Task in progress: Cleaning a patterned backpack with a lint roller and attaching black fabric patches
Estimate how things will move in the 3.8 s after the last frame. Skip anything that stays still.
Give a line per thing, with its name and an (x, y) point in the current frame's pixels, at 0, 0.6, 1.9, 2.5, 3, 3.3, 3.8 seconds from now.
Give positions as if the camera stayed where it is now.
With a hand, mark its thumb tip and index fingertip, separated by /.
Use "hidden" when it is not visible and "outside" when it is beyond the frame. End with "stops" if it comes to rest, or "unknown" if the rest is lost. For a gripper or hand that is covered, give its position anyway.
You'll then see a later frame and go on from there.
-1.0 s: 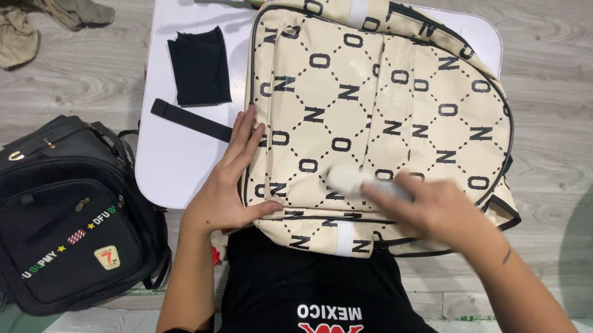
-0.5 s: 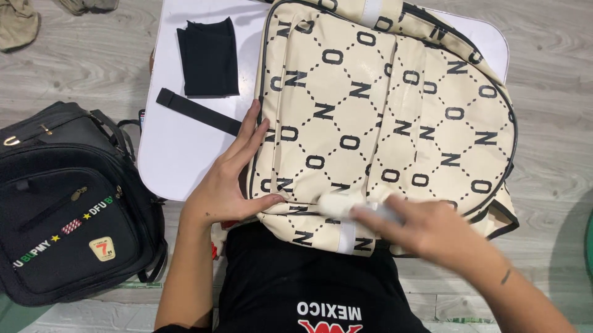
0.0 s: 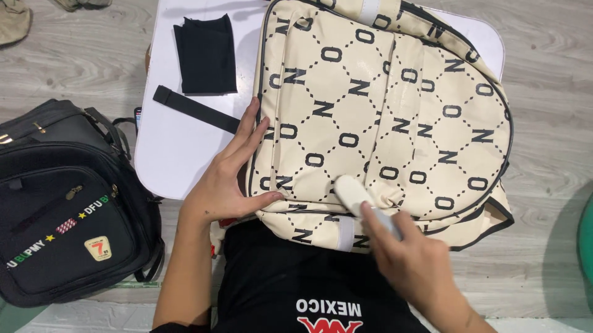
white cleaning brush with grey handle: (367, 207) (362, 197) (417, 185) (562, 183) (501, 180) (531, 176) (495, 156)
left hand: (285, 193)/(268, 118) (285, 195)/(269, 120) (284, 192)/(283, 132) (285, 193)/(286, 137) stops
right hand: (370, 229)/(365, 202) (368, 217)/(360, 191) (424, 208)/(425, 177) (542, 200)/(565, 175) (489, 203)/(500, 173) (520, 198)/(535, 172) (483, 178)/(493, 149)

